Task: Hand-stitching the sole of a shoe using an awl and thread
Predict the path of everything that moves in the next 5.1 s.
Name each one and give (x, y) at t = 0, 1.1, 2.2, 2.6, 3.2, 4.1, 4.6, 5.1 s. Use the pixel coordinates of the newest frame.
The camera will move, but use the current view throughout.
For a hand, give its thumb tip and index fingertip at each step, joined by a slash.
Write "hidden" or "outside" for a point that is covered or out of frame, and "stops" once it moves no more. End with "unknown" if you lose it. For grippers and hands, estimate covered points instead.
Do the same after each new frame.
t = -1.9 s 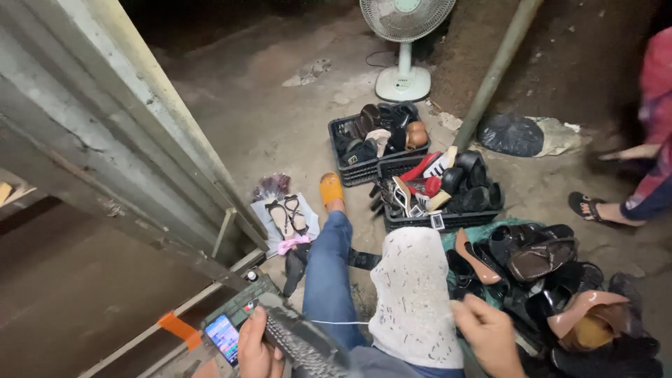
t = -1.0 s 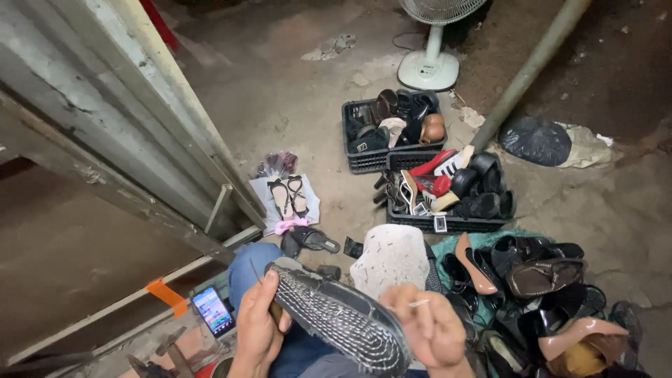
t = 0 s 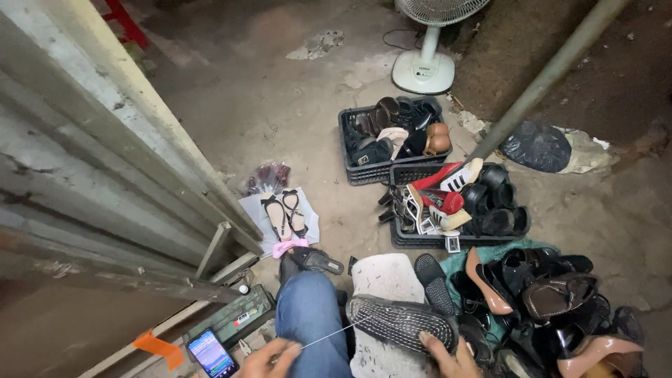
black sandal with white-stitched sole: (402, 324) (408, 320) (397, 335) (373, 360) (366, 358) (365, 369) (364, 360) (360, 355)
wooden-handled awl: (275, 359) (356, 340) (341, 340) (341, 345) hidden hidden (349, 375) hidden
left hand: (296, 351)/(296, 351) (354, 349)/(366, 335) (344, 357)/(355, 331) (339, 359)/(355, 344) (345, 367)/(349, 364) (352, 363)/(345, 368) (363, 371)/(343, 362) (340, 371)/(335, 368)
right hand: (427, 342)/(432, 334) (426, 332)/(432, 329) (413, 367)/(414, 343) outside/(386, 345) (422, 337)/(427, 323) (389, 374)/(375, 350) (386, 368)/(370, 351) (380, 369)/(365, 355)

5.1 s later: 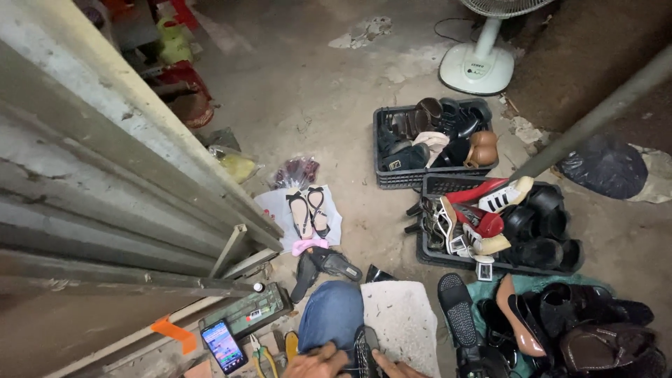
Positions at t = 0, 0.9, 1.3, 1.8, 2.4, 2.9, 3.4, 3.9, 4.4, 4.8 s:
black sandal with white-stitched sole: (368, 357) (369, 364) (371, 361) (369, 360) (372, 359) (375, 356) (373, 359) (373, 370) (385, 373) (413, 349)
wooden-handled awl: hidden hidden hidden hidden hidden hidden hidden (354, 373) (339, 345) (343, 344)
white thread: hidden hidden hidden hidden (340, 347) hidden hidden hidden (329, 313) (329, 313)
left hand: (344, 372)/(339, 368) (332, 376)/(321, 371) (360, 369)/(348, 364) (363, 371)/(341, 371) (336, 364)/(332, 358) (340, 361)/(340, 360) (361, 375)/(354, 358) (364, 374)/(341, 367) (347, 351)/(345, 345) (355, 348)/(352, 343)
right hand: (386, 373)/(374, 356) outside/(374, 357) outside/(376, 356) outside/(373, 356) (389, 373)/(374, 349) (390, 373)/(376, 348) (392, 377)/(376, 347) outside/(380, 348) outside/(398, 365) (427, 375)/(426, 354)

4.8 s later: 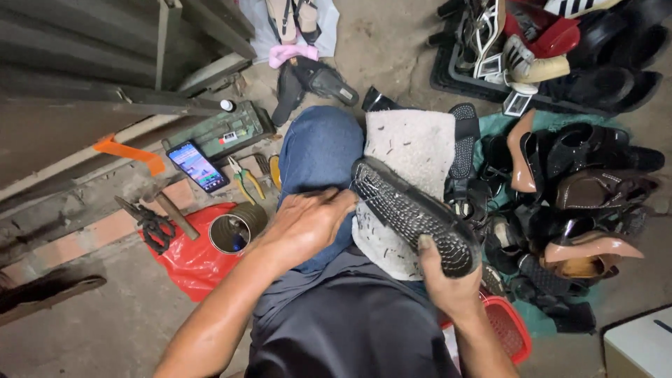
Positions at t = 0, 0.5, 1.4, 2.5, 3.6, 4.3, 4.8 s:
black sandal with white-stitched sole: (415, 216) (419, 207) (424, 200) (407, 200) (422, 198) stops
wooden-handled awl: (331, 205) (327, 197) hidden (330, 185) stops
left hand: (346, 210)/(343, 205) (379, 190)/(357, 197) (353, 188)/(355, 192) (305, 184)/(300, 165) (188, 147)/(162, 137) (167, 143)/(165, 143) (171, 150)/(163, 135)
right hand: (426, 243)/(430, 222) (416, 224)/(419, 227) (425, 218)/(430, 213) (413, 227)/(417, 212) (427, 228)/(440, 194) (434, 230)/(444, 199) (433, 229)/(444, 194)

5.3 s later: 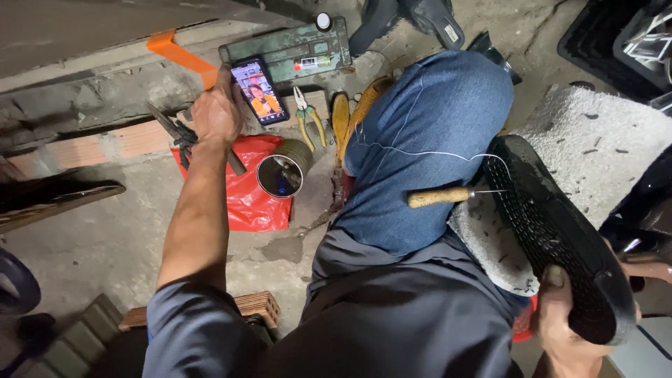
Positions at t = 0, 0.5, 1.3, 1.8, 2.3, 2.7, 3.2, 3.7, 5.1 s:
black sandal with white-stitched sole: (556, 237) (558, 228) (541, 254) (545, 253) (567, 252) (553, 242) (534, 241) (545, 234) (488, 235)
wooden-handled awl: (448, 195) (448, 195) (469, 206) (482, 212) (453, 214) (471, 209) (465, 277) (436, 199) hidden
white thread: (436, 153) (436, 153) (436, 153) (436, 153) (467, 167) (448, 163) (461, 170) (448, 164) (438, 197)
left hand: (233, 88)/(224, 67) (304, 121)/(303, 107) (499, 218)/(501, 207) (531, 229)/(472, 207) (470, 226)/(442, 231) (492, 220)/(500, 211) (511, 283)/(486, 294) (491, 182)/(496, 176) (398, 210)/(405, 178)
right hand: (557, 274)/(575, 241) (565, 262)/(576, 233) (514, 291)/(560, 259) (534, 282)/(555, 262) (560, 283)/(552, 265) (542, 271)/(545, 258) (534, 269)/(522, 266) (533, 264)/(530, 256) (560, 253)/(599, 228)

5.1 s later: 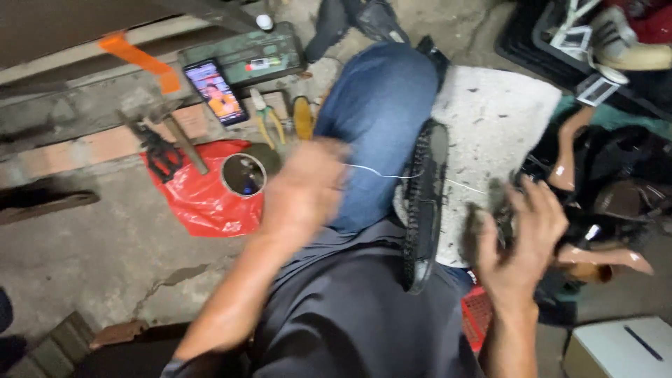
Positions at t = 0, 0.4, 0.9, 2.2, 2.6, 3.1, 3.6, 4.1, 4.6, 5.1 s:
black sandal with white-stitched sole: (424, 205) (422, 206) (427, 220) (485, 211) (484, 212) (484, 215) (438, 229) (396, 236) (386, 217) (367, 209)
wooden-handled awl: hidden (395, 208) (403, 211) (437, 203) (441, 203) (436, 203) (404, 198) hidden hidden hidden
white thread: (378, 173) (349, 170) (344, 172) (352, 172) stops
left hand: (340, 186)/(344, 157) (391, 197)/(388, 201) (396, 204)/(400, 203) (417, 216)/(445, 205) (420, 214)/(453, 204) (407, 216)/(451, 206) (388, 206)/(424, 195) (394, 213)/(401, 208) (373, 223)/(374, 221) (374, 223)/(366, 225)
right hand: (483, 214)/(509, 187) (451, 216)/(454, 217) (488, 245)/(487, 256) (537, 235)/(527, 243) (536, 238)/(530, 245) (531, 252)/(527, 233) (435, 259)/(472, 225) (391, 304)/(432, 237) (403, 230)/(407, 228) (382, 229)/(385, 225)

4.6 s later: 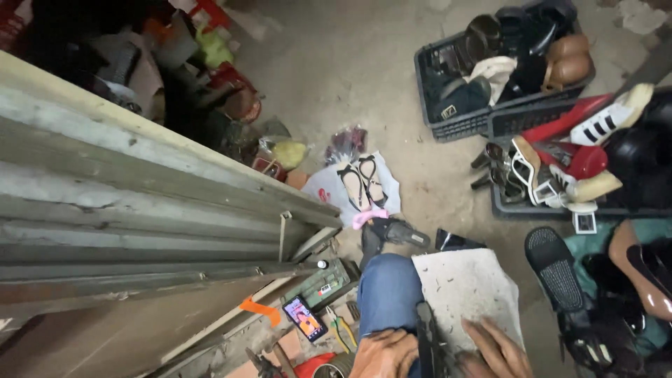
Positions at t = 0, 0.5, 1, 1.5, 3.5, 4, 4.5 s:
black sandal with white-stitched sole: (430, 347) (428, 343) (434, 336) (435, 326) (458, 328) stops
wooden-handled awl: hidden hidden hidden hidden (428, 337) (273, 355) (420, 336)
white thread: (398, 312) (398, 312) (398, 312) (398, 312) (398, 312) (382, 322) (383, 320)
left hand: (414, 355)/(415, 353) (416, 355)/(413, 358) (419, 350)/(422, 347) (430, 352)/(418, 340) (431, 340)/(430, 334) (287, 356)/(282, 353) (421, 327)/(410, 296)
right hand: (461, 356)/(464, 354) (461, 361)/(462, 356) (459, 355)/(451, 339) (444, 342)/(436, 327) outside/(491, 371) (623, 307)/(632, 315) (465, 321)/(464, 307)

